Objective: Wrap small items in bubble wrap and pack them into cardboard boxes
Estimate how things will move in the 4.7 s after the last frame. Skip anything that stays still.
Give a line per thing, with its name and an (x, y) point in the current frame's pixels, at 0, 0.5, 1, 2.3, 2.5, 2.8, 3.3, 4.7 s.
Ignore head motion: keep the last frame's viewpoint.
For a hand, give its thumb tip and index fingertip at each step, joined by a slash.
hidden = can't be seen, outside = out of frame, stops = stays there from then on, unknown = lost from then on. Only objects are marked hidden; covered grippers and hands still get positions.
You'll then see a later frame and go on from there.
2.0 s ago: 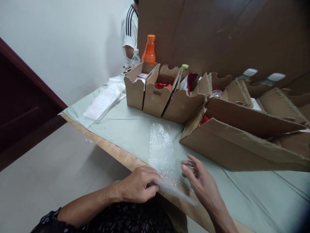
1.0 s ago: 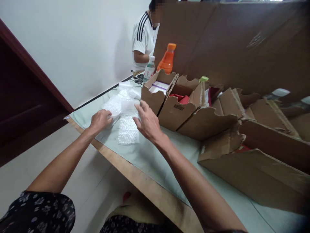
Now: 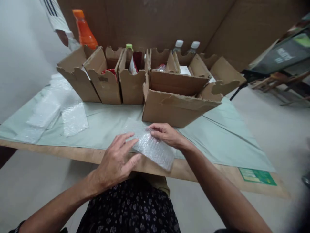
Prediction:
small bubble wrap sheet: (150, 144) (159, 141) (160, 141) (161, 153) (159, 146) (159, 146) (159, 144) (193, 133)
left hand: (140, 155)/(143, 140) (148, 149)/(151, 137) (143, 145)/(147, 133) (155, 184)/(161, 164) (150, 155)/(154, 144) (152, 158)/(153, 145) (150, 150)/(151, 145) (162, 128)/(158, 109)
right hand: (148, 132)/(143, 132) (153, 143)/(148, 134) (180, 145)/(174, 138) (174, 177)/(164, 167) (178, 174)/(182, 157) (168, 163)/(163, 160) (169, 160)/(165, 156) (206, 134)/(200, 134)

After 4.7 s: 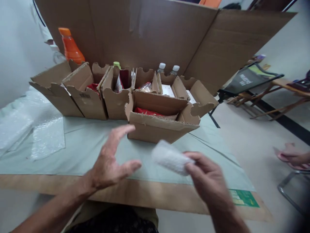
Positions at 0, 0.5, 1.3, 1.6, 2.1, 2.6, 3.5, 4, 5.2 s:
small bubble wrap sheet: (172, 159) (145, 119) hidden hidden hidden hidden hidden hidden hidden
cardboard box with red packets: (161, 118) (161, 128) (154, 120) (136, 143) (148, 135) (214, 138) (236, 166) (222, 119) (201, 110)
cardboard box with white carton: (199, 97) (199, 97) (199, 97) (199, 97) (199, 97) (199, 97) (199, 97) (199, 97) (265, 215)
left hand: (140, 155)/(137, 131) (133, 131)/(138, 130) (142, 136)/(134, 113) (113, 167)/(106, 140) (115, 183)/(106, 137) (170, 173)/(165, 129) (168, 163)/(172, 149) (165, 163)/(173, 153) (192, 181)/(187, 147)
right hand: (184, 162)/(179, 159) (149, 113)/(150, 117) (175, 137)/(177, 127) (161, 168)/(163, 153) (184, 176)/(185, 152) (235, 183)/(242, 174) (236, 192)/(267, 186) (210, 131)/(240, 127) unknown

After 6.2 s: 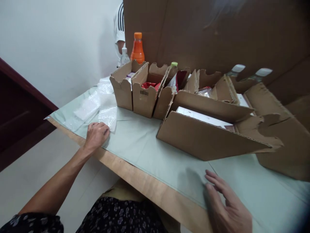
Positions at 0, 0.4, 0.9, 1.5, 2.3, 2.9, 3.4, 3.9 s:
long bubble wrap strip: (108, 118) (143, 146) (143, 156) (143, 158) (142, 157) (141, 162) (147, 159) (174, 185)
left hand: (107, 131)/(109, 132) (148, 192)/(151, 196) (137, 185)/(141, 171) (135, 189)/(140, 181) (135, 170)/(137, 162) (136, 172)/(139, 162) (138, 162)/(135, 148) (169, 180)/(169, 152)
right hand: (209, 185)/(204, 179) (165, 196)/(155, 181) (161, 190)/(161, 176) (152, 185)/(146, 180) (149, 182)/(146, 172) (148, 177)/(143, 170) (155, 171)/(152, 163) (194, 198)/(183, 183)

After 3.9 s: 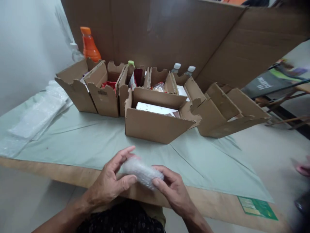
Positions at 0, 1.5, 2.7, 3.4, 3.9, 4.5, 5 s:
long bubble wrap strip: (141, 173) (136, 103) (134, 109) hidden hidden (171, 166) hidden
cardboard box with white carton: (157, 116) (157, 110) (158, 115) (169, 96) (166, 112) (212, 166) (254, 154)
left hand: (134, 170)/(132, 145) (134, 118)/(137, 113) (136, 128)/(127, 110) (135, 136)/(121, 105) (123, 152)/(106, 112) (169, 221)/(169, 182) (199, 217)/(215, 181)
right hand: (155, 177)/(149, 168) (137, 96)/(134, 98) (180, 136)/(185, 125) (184, 142)/(191, 126) (184, 159)/(193, 136) (227, 172)/(220, 156) unknown

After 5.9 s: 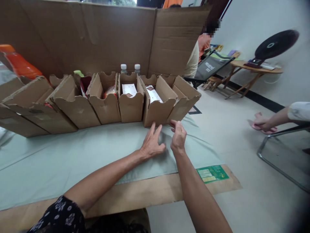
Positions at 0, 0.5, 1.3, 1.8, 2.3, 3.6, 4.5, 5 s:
wide bubble wrap sheet: hidden hidden hidden hidden hidden (71, 165) (97, 165) (92, 183)
taped cardboard box with white carton: (131, 98) (131, 98) (124, 109) (145, 163) (108, 120) (99, 121) stops
left hand: (163, 146)/(160, 126) (120, 196)/(130, 178) (109, 185)/(114, 172) (110, 171)/(106, 145) (90, 141)/(85, 126) (40, 200)/(53, 189) (62, 184)/(64, 165) (45, 178)/(60, 164)
right hand: (180, 121)/(170, 121) (146, 130)/(146, 121) (131, 114)/(131, 115) unknown

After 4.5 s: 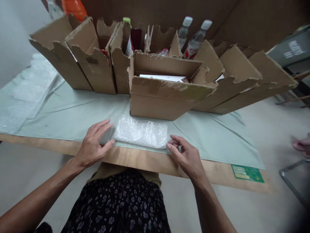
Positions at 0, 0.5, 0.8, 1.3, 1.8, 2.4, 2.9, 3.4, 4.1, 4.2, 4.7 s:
wide bubble wrap sheet: (141, 133) (140, 147) (133, 152) (148, 150) (147, 150) (149, 153) (150, 143) (150, 142) (144, 159) (143, 158) (144, 155)
left hand: (114, 140)/(115, 125) (104, 131)/(110, 123) (116, 135)/(116, 124) (124, 135)/(126, 128) (142, 148)/(144, 131) (135, 152)/(141, 135) (130, 140)/(131, 128) (130, 138)/(126, 135) (144, 137)/(150, 132) (135, 150)/(147, 145) (128, 174)/(141, 173)
right hand: (166, 142)/(166, 137) (175, 170)/(170, 182) (162, 154)/(157, 148) (179, 148)/(175, 141) (154, 149)/(153, 133) (173, 173)/(161, 166) (172, 147)/(173, 139) (169, 140)/(171, 135) (146, 180)/(143, 165) (146, 179)/(143, 166) (151, 182)/(146, 166)

